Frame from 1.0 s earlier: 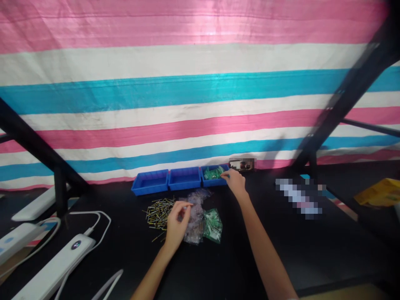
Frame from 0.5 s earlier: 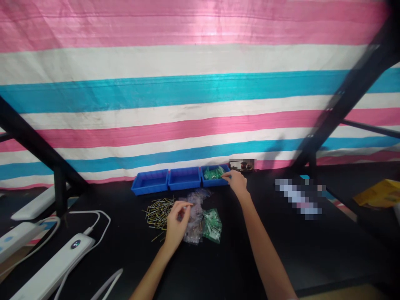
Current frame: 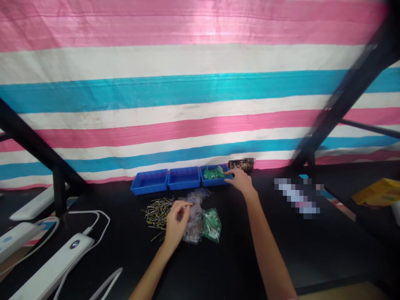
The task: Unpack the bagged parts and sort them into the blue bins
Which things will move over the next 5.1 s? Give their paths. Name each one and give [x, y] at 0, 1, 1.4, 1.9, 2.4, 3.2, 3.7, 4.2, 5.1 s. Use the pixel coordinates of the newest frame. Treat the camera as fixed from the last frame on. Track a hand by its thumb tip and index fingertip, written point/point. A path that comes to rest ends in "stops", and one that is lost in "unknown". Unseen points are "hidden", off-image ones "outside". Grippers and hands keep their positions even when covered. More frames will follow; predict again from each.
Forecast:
small bag of green parts: [211, 220] [211, 220] [211, 220] [212, 222] [207, 199] [196, 203] [193, 204] [223, 170] [218, 172]
left hand: [189, 208]/[193, 206] [190, 209]/[194, 207] [192, 210]/[195, 209] [190, 209]/[193, 207] [192, 209]/[194, 204] [190, 211]/[191, 210] [187, 207]/[184, 204] [187, 206]/[187, 203] [187, 206]/[188, 204]
right hand: [226, 180]/[225, 174] [226, 178]/[229, 178] [215, 195]/[214, 186] [212, 222]/[213, 214] [210, 201]/[212, 196] [203, 202]/[203, 205] [199, 204]/[197, 200] [233, 168]/[233, 165] [216, 175]/[216, 173]

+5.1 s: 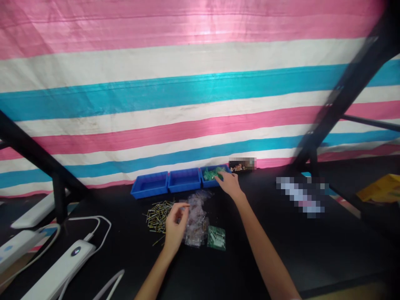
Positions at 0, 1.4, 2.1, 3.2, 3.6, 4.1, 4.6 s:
small bag of green parts: [217, 238] [199, 208] [194, 213] [213, 173] [210, 175] [214, 174] hidden
left hand: [188, 210]/[189, 207] [191, 213]/[189, 204] [187, 215]/[191, 210] [186, 212]/[191, 211] [179, 208]/[183, 206] [179, 207]/[183, 205] [186, 210]/[188, 208]
right hand: [216, 176]/[217, 174] [204, 208]/[207, 205] [200, 214]/[200, 217] [217, 172]/[217, 166] [212, 176]/[211, 176] [206, 196]/[206, 191] [240, 177]/[241, 170]

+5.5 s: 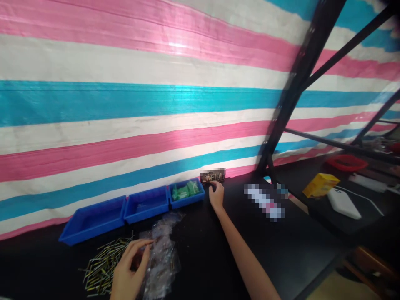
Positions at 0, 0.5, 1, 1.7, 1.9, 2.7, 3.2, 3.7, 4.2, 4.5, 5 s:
small clear bag of metal parts: hidden hidden hidden hidden hidden [164, 228] [161, 232] [153, 244] [143, 243] [160, 221] hidden
left hand: [151, 250]/[152, 245] [149, 248]/[149, 244] [149, 250]/[151, 246] [146, 248]/[150, 243] [147, 250]/[152, 244] [146, 253]/[152, 246] [151, 256]/[158, 250] [152, 252]/[153, 253] [141, 251]/[140, 247] [129, 250]/[128, 241] [134, 251]/[134, 241]
right hand: [212, 186]/[211, 182] [211, 188]/[208, 186] [210, 183]/[208, 181] [176, 260]/[165, 223] [173, 249]/[166, 226] [175, 235]/[168, 223] [172, 234]/[169, 234] [161, 252]/[155, 248] [148, 246]/[148, 244] [160, 218]/[164, 220] [173, 232]/[173, 220]

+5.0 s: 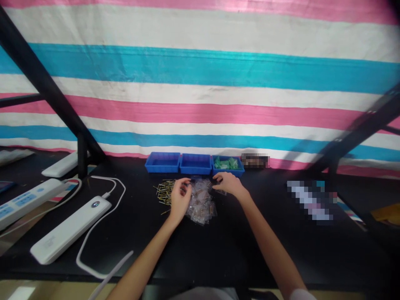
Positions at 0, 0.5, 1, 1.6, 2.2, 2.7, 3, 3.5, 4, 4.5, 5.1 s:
small clear bag of metal parts: [219, 189] [222, 188] [204, 188] [200, 184] [203, 172] [196, 178] [196, 178] [196, 178] hidden hidden hidden
small clear bag of metal parts: hidden hidden hidden hidden hidden hidden [217, 189] [201, 187] [199, 177] [194, 162] [194, 162]
left hand: [190, 186]/[190, 180] [192, 187]/[193, 184] [202, 191]/[200, 184] [198, 188]/[197, 188] [194, 186]/[195, 183] [192, 186]/[194, 184] [193, 186]/[194, 182] [198, 188]/[197, 186] [196, 185]/[195, 180] [193, 185]/[192, 179] [195, 185]/[190, 176]
right hand: [214, 188]/[214, 180] [221, 194]/[223, 189] [208, 191]/[202, 188] [204, 185]/[201, 184] [210, 173]/[206, 172] [204, 191]/[206, 178] [213, 185]/[214, 177] [203, 190]/[200, 186] [202, 179]/[202, 184] [198, 184]/[195, 177] [202, 176]/[200, 179]

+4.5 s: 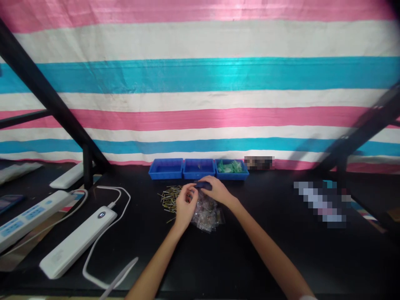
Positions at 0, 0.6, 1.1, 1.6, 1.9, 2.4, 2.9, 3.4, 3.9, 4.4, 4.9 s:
small clear bag of metal parts: [203, 186] [201, 185] [202, 191] [197, 185] [207, 174] hidden hidden hidden hidden hidden hidden
small clear bag of metal parts: hidden hidden hidden hidden hidden [200, 184] [200, 185] [201, 182] [204, 187] [201, 180] [208, 172]
right hand: [203, 190]/[199, 183] [206, 182]/[205, 185] [205, 192]/[201, 190] [202, 187]/[200, 188] [210, 173]/[210, 177] [212, 177]/[210, 170] [203, 190]/[199, 188] [204, 185]/[201, 175] [205, 188]/[203, 188] [204, 183]/[201, 185] [210, 175]/[211, 177]

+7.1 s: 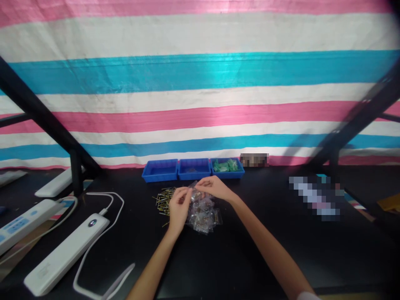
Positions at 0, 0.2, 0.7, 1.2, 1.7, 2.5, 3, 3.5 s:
small clear bag of metal parts: [194, 187] [199, 182] [197, 167] [197, 167] [197, 167] hidden hidden hidden
small clear bag of metal parts: hidden hidden hidden [210, 190] [208, 185] [192, 169] [182, 178] [185, 183]
left hand: [192, 192]/[193, 192] [188, 190]/[189, 186] [190, 191]/[189, 188] [191, 192]/[191, 189] [190, 193]/[193, 191] [185, 195]/[189, 193] [184, 193]/[189, 191] [187, 190]/[187, 187]
right hand: [197, 188]/[196, 190] [203, 181]/[204, 185] [209, 176]/[206, 175] [211, 196]/[212, 185] [212, 186]/[211, 189] [195, 165]/[196, 170] [185, 175]/[186, 181] [191, 183]/[188, 185]

